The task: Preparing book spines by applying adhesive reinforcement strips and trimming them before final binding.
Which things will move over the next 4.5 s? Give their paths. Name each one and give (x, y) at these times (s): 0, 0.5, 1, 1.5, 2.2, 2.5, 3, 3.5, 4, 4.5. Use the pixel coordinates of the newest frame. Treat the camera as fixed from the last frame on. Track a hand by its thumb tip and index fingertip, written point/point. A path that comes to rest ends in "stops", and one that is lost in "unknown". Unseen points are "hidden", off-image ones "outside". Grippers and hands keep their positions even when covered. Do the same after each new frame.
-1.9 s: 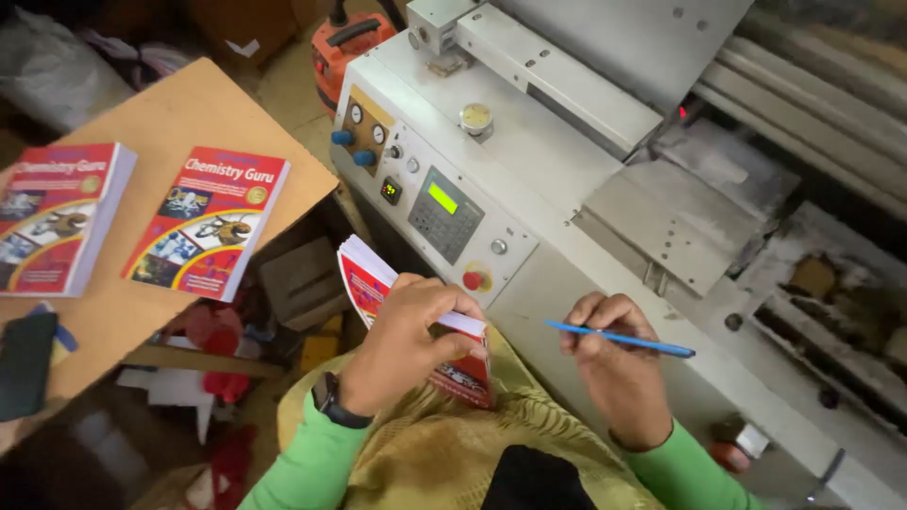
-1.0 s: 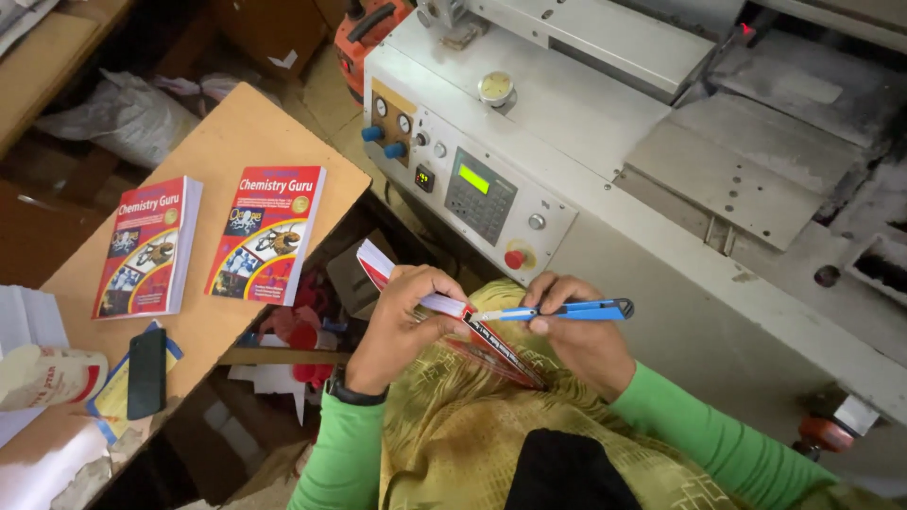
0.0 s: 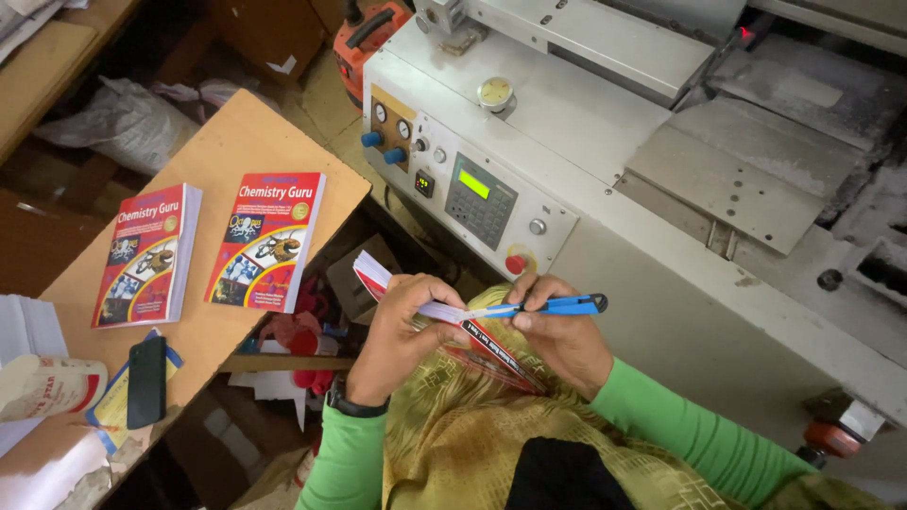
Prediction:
red Chemistry Guru book: (453, 334) (456, 335) (456, 336) (452, 341) (442, 344) (441, 341) (434, 345) (430, 366) (433, 375) (434, 377)
blue utility knife: (550, 306) (558, 302) (555, 303) (583, 291) (718, 196) (734, 183) (688, 181) (666, 195) stops
left hand: (474, 339)/(461, 311) (474, 340)/(461, 312) (475, 340)/(461, 312) (491, 345)/(473, 311) (525, 316)/(505, 306) (522, 316)/(506, 303) (513, 334)/(507, 315) (505, 326)/(503, 318) (527, 329)/(510, 326) (521, 327)/(515, 336)
right hand: (515, 320)/(533, 310) (524, 313)/(540, 303) (522, 316)/(536, 306) (560, 300)/(575, 286) (739, 184)/(722, 186) (755, 174)/(745, 178) (693, 200)/(701, 189) (578, 297)/(556, 271) (536, 368)/(525, 296) (533, 376)/(528, 296)

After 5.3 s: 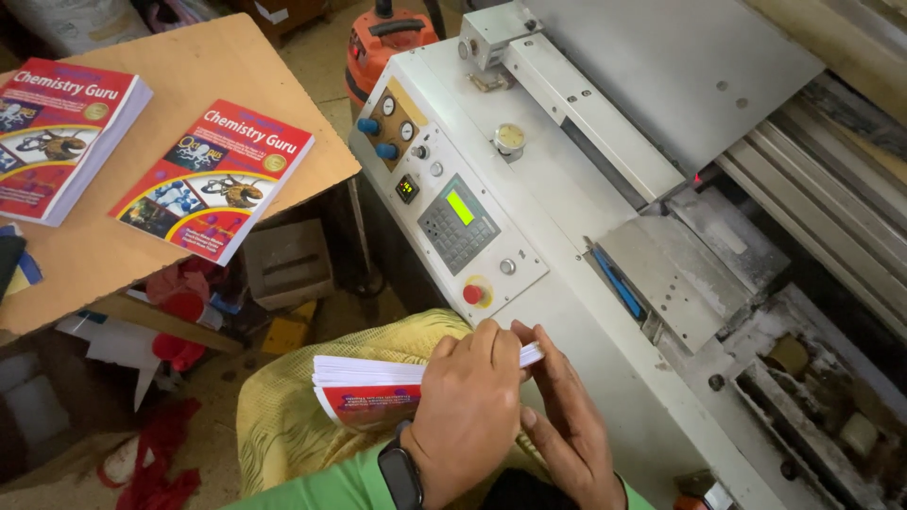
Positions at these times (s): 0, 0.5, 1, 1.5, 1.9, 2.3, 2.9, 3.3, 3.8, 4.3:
red Chemistry Guru book: (419, 385) (415, 380) (435, 353) (432, 351) (433, 351) (435, 350) (456, 359) (453, 360) (476, 377) (459, 391)
left hand: (516, 358)/(509, 363) (528, 368)/(512, 370) (525, 375)/(529, 374) (523, 378)/(532, 370) (524, 371)/(530, 375) (528, 375)/(532, 376) (457, 361)/(477, 356) (431, 345)/(446, 335) (403, 335)/(403, 319) (379, 353)/(376, 331)
right hand: (524, 413)/(540, 332) (566, 387)/(563, 322) (585, 387)/(556, 367) (579, 390)/(546, 385) (585, 405)/(542, 398) (596, 383)/(600, 376) (573, 365)/(561, 362) (601, 355)/(594, 365) (592, 355)/(581, 358) (591, 360)/(608, 392)

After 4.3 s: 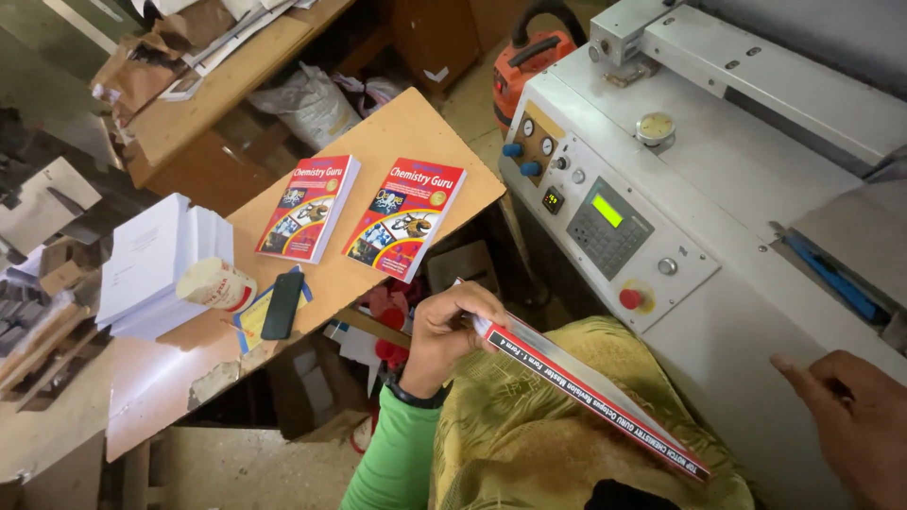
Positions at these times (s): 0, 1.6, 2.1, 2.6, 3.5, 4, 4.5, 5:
red Chemistry Guru book: (574, 375) (458, 396) (389, 422) (384, 417) (449, 396) (447, 401) (461, 391) (502, 377)
left hand: (500, 339)/(498, 321) (470, 373)/(460, 368) (391, 395)/(376, 394) (396, 395)/(378, 391) (498, 369)/(486, 357) (502, 374)/(502, 364) (518, 375)/(521, 363) (520, 369)/(511, 361)

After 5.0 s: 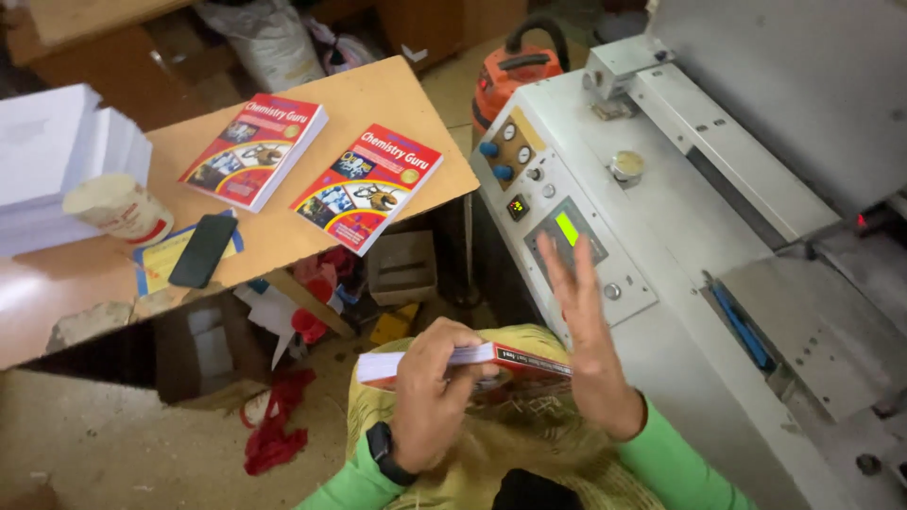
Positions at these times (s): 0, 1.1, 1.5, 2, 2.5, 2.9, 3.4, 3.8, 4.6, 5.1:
red Chemistry Guru book: (468, 368) (435, 371) (421, 387) (407, 395) (403, 398) (417, 381) (437, 381) (421, 389) (404, 393) (402, 382)
left hand: (486, 362)/(481, 353) (494, 359)/(497, 351) (492, 356)/(480, 352) (478, 353)/(477, 352) (469, 351)/(474, 355) (473, 351)/(460, 347) (483, 359)/(471, 351) (486, 360)/(490, 357) (468, 371)/(473, 353) (451, 351)/(442, 347)
right hand: (566, 359)/(577, 238) (525, 409)/(518, 264) (545, 354)/(542, 288) (527, 397)/(531, 321) (524, 418)/(532, 333) (498, 400)/(519, 307) (544, 376)/(557, 261) (495, 428)/(510, 267) (460, 445)/(488, 275) (490, 381)/(519, 303)

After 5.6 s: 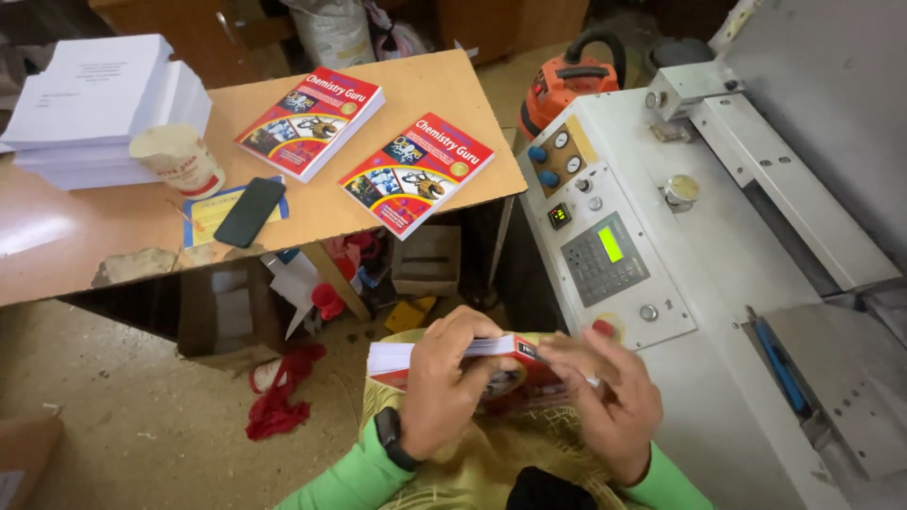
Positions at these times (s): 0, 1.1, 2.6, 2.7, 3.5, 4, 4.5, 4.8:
red Chemistry Guru book: (475, 371) (494, 380) (509, 387) (510, 383) (497, 378) (480, 375) (457, 382) (436, 385)
left hand: (513, 356)/(501, 345) (543, 381)/(525, 368) (540, 369)/(522, 360) (538, 367)/(521, 360) (527, 355)/(510, 350) (512, 351)/(505, 344) (501, 357)/(499, 348) (474, 365)/(467, 355)
right hand: (562, 367)/(586, 325) (574, 399)/(570, 368) (568, 402)/(586, 341) (545, 417)/(561, 339) (556, 403)/(598, 316) (551, 390)/(588, 298) (493, 411)/(532, 296) (498, 378)/(541, 284)

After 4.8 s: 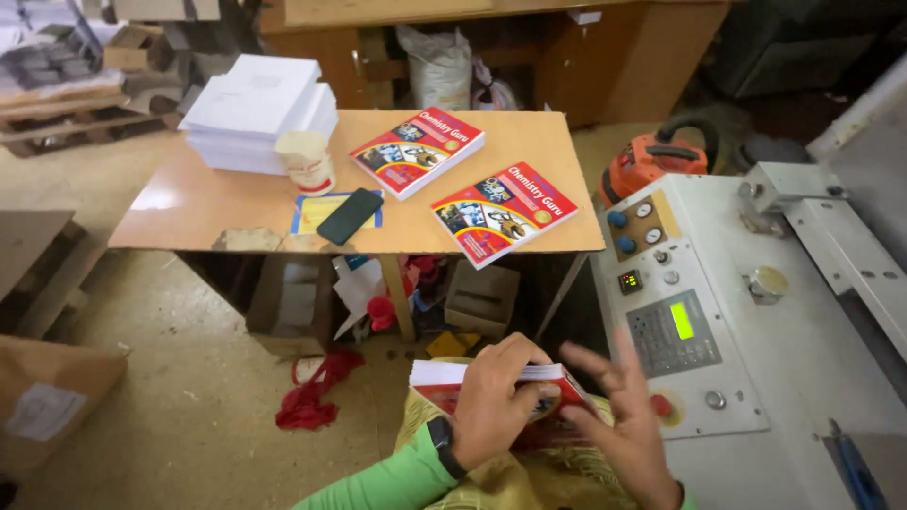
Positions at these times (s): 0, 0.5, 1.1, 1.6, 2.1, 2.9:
red Chemistry Guru book: (507, 401) (539, 409) (528, 392) (503, 276) (441, 138) (419, 126)
left hand: (549, 390)/(545, 377) (501, 382)/(505, 335) (500, 411)/(497, 341) (454, 260)/(442, 254) (399, 134)/(392, 134) (397, 109)/(383, 100)
right hand: (567, 410)/(624, 331) (582, 385)/(621, 328) (558, 377)/(592, 314) (604, 237)/(627, 210) (488, 135)/(507, 118) (464, 171)/(475, 161)

